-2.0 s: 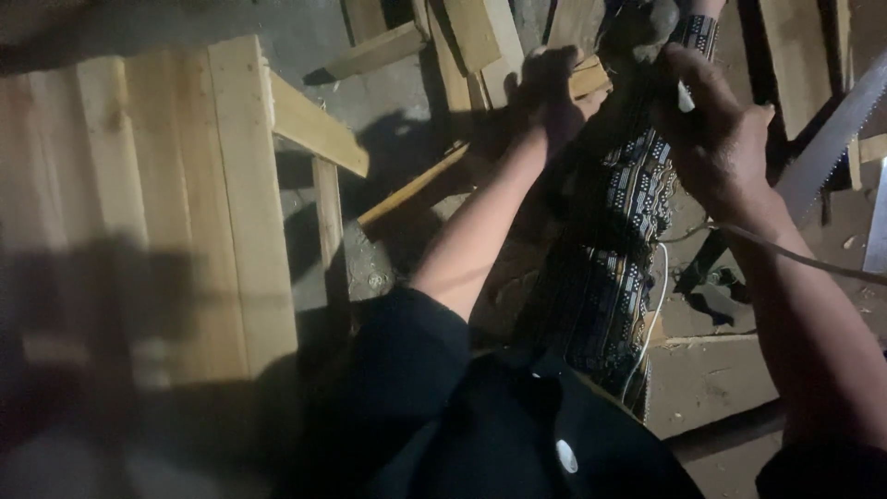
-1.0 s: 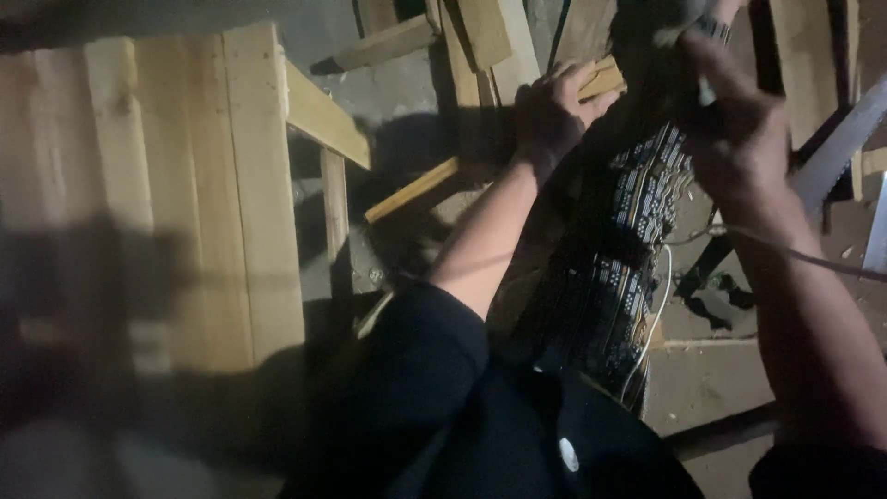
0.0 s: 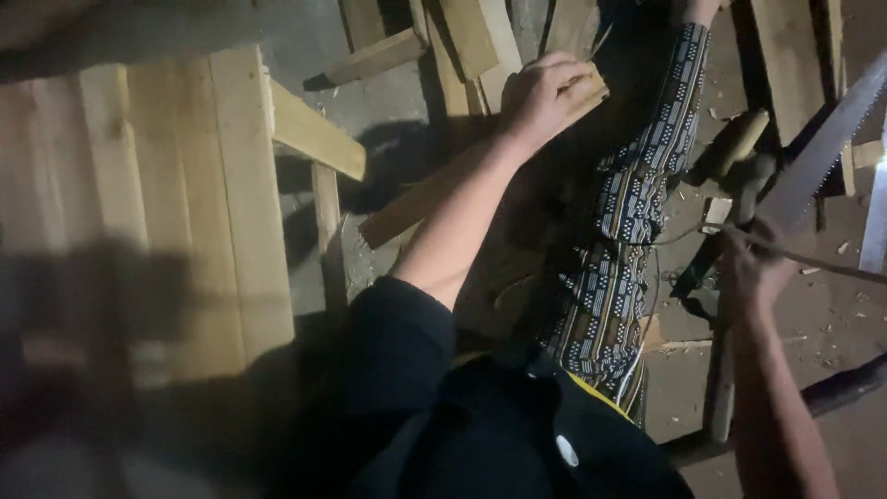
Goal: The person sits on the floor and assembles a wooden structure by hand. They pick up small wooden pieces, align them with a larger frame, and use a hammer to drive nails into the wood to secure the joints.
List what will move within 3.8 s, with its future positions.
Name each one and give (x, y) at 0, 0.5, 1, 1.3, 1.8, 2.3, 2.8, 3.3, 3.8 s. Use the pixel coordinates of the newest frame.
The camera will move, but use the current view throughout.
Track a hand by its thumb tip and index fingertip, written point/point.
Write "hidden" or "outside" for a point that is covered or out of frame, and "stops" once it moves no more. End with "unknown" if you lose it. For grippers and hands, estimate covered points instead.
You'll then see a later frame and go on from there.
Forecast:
hammer with dark handle: (732, 270) (669, 303) (666, 306) (700, 278) (764, 136) (715, 119) (712, 112) (739, 135) (746, 152)
narrow yellowish wooden slat: (471, 166) (476, 171) (481, 168) (482, 162) (491, 149) (481, 152) (486, 154) stops
left hand: (594, 83)/(593, 70) (588, 77)/(591, 80) (603, 84)/(596, 77) (599, 86)/(591, 57) (616, 108)/(600, 65) (577, 77)/(581, 75) (615, 106)/(597, 67) stops
right hand: (727, 227)/(741, 217) (654, 284)/(670, 264) (656, 286)/(668, 271) (698, 257)/(709, 251) (749, 135)/(781, 91) (689, 95)/(699, 65) (687, 127)/(706, 67) (709, 127)/(721, 104) (726, 152)/(737, 151)

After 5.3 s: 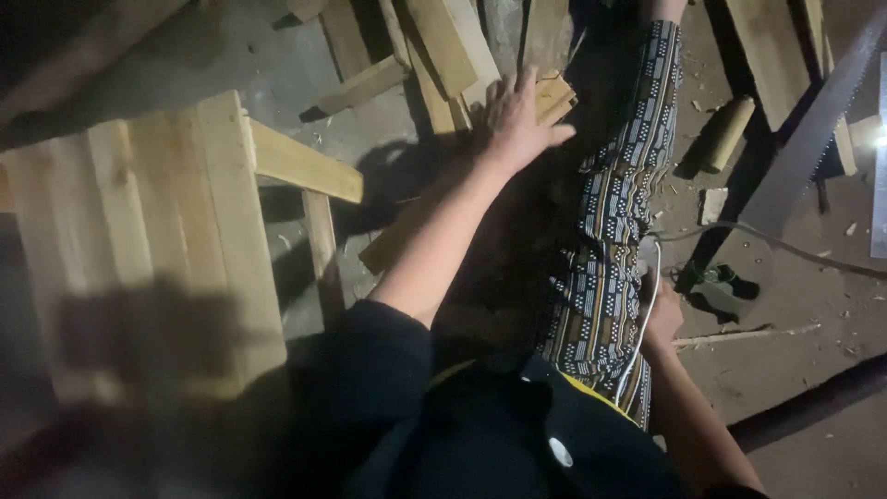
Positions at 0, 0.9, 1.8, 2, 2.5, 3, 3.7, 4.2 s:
hammer with dark handle: (649, 298) (646, 298) (650, 296) (652, 294) (656, 297) (790, 190) (673, 161) (682, 157)
narrow yellowish wooden slat: (460, 180) (468, 155) (462, 170) (458, 164) (459, 174) (464, 168) (470, 168) (472, 167)
left hand: (572, 125)/(535, 58) (486, 63)/(528, 54) (557, 112)/(555, 72) (555, 105)/(552, 64) (559, 101)/(542, 76) (567, 105)/(554, 78) (573, 110)/(559, 78) (569, 113)/(565, 80)
right hand: (641, 290)/(648, 267) (647, 289)/(648, 269) (656, 268)/(647, 289) (657, 268)/(646, 283) (648, 287)/(655, 272) (784, 138)/(792, 142) (650, 80)/(639, 93) (674, 76)/(666, 86)

